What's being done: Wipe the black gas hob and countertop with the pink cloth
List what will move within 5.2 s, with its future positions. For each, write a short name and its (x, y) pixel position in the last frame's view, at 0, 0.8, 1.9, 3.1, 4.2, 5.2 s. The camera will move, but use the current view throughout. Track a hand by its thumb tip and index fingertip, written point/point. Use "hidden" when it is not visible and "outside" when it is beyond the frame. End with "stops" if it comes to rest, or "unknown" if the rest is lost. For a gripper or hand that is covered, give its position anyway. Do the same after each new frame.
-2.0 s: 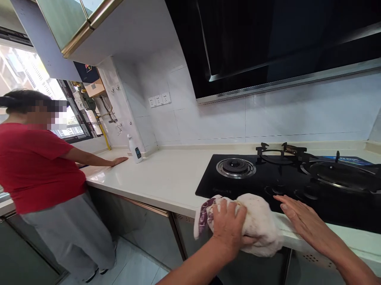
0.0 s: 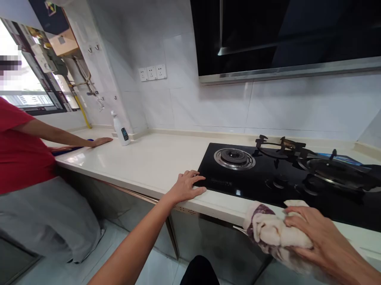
pale pink cloth: (282, 234) (210, 214) (322, 218) (204, 186) (371, 212) (347, 218)
left hand: (204, 188)/(206, 180) (200, 182)/(202, 179) (200, 180)/(201, 177) (184, 165)/(185, 162) (199, 175)/(196, 172) (198, 177)/(194, 172)
right hand: (288, 243)/(281, 228) (213, 223)/(208, 206) (307, 204)/(316, 188) (185, 193)/(190, 178) (378, 209)/(373, 200) (345, 222)/(358, 217)

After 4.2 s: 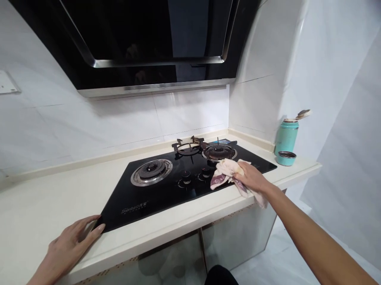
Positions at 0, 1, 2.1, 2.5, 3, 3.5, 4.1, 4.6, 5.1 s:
pale pink cloth: (235, 177) (225, 189) (247, 210) (218, 224) (173, 246) (113, 257) (120, 272) (149, 257) outside
left hand: (102, 224)/(102, 219) (103, 225)/(103, 218) (102, 223)/(101, 219) (104, 224)/(103, 220) (101, 227)/(106, 221) outside/(80, 255) outside/(119, 247) (157, 268)/(147, 240) outside
right hand: (235, 174)/(234, 169) (224, 193)/(229, 185) (256, 205)/(256, 208) unknown

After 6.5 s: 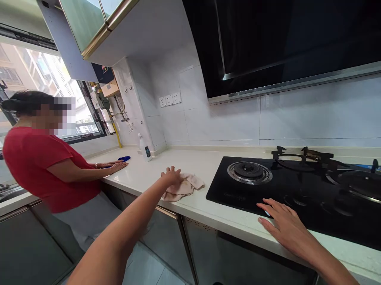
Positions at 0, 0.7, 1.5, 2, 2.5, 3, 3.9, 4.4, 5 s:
pale pink cloth: (182, 187) (191, 178) (170, 194) (234, 220) (230, 217) (227, 197) (289, 173) (277, 179) (267, 203)
left hand: (185, 176)/(182, 170) (197, 177)/(195, 172) (174, 192)/(172, 189) (255, 235)/(249, 218) (237, 227)/(230, 213) (236, 199)/(236, 190) (305, 174)/(305, 173) (291, 177)/(287, 179) (294, 207)/(285, 206)
right hand: (259, 218)/(257, 206) (265, 229)/(262, 211) (260, 224)/(258, 209) (261, 215)/(256, 207) (307, 227)/(297, 218) (329, 226)/(323, 218) (329, 224)/(323, 215) (334, 223)/(325, 216) (334, 223)/(326, 218)

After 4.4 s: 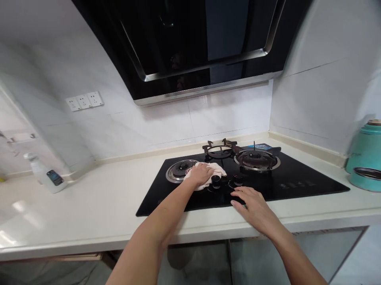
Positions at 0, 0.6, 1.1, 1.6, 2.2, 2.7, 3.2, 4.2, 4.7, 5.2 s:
pale pink cloth: (205, 174) (194, 202) (233, 209) (243, 214) (244, 199) (226, 213) (247, 209) (269, 189) (234, 168) (208, 169)
left hand: (213, 170)/(212, 171) (211, 198)/(208, 198) (257, 215)/(254, 200) (179, 200)/(183, 196) (179, 201)/(184, 197) (180, 201)/(183, 196) (179, 201)/(184, 195) (179, 202)/(184, 197) stops
right hand: (234, 200)/(231, 196) (233, 200)/(231, 197) (252, 189)/(248, 187) (223, 198)/(225, 198) (224, 182)/(224, 184) (203, 203)/(199, 198) (230, 201)/(231, 192) (260, 176)/(262, 176) (232, 166)/(236, 163) (204, 169)/(206, 164)

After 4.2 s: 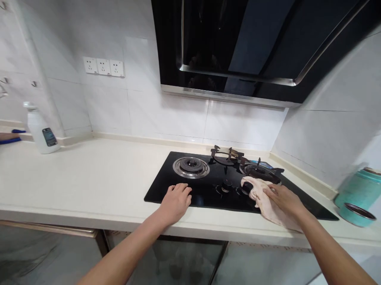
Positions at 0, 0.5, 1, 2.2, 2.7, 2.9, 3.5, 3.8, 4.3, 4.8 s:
pale pink cloth: (271, 203) (238, 176) (214, 171) (236, 213) (239, 210) (239, 211) (233, 211) (189, 209) (194, 189) (116, 212)
left hand: (189, 195)/(192, 191) (189, 196)/(192, 192) (189, 196)/(192, 193) (196, 197)/(192, 192) (197, 200)/(192, 192) (197, 199)/(192, 192) (195, 199)/(193, 191) (171, 190)/(172, 184) (116, 185)/(120, 183) (111, 183)/(118, 182)
right hand: (266, 189)/(265, 189) (238, 174)/(241, 172) (211, 170)/(213, 166) (242, 213)/(240, 211) (226, 188)/(229, 193) (225, 181)/(228, 180) (228, 211)/(230, 200) (192, 208)/(188, 203) (184, 182)/(191, 179) (89, 240)/(104, 210)

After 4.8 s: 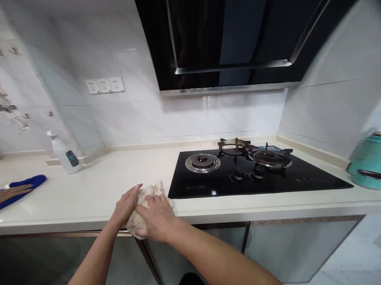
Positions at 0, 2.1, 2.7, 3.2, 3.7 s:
pale pink cloth: (148, 210) (222, 206) (254, 208) (207, 214) (124, 220)
left hand: (136, 187)/(142, 185) (213, 215)/(218, 193) (273, 226)/(266, 206) (217, 238)/(213, 209) (132, 232)/(130, 211)
right hand: (132, 235)/(137, 209) (218, 230)/(211, 197) (273, 185)/(269, 184) unknown

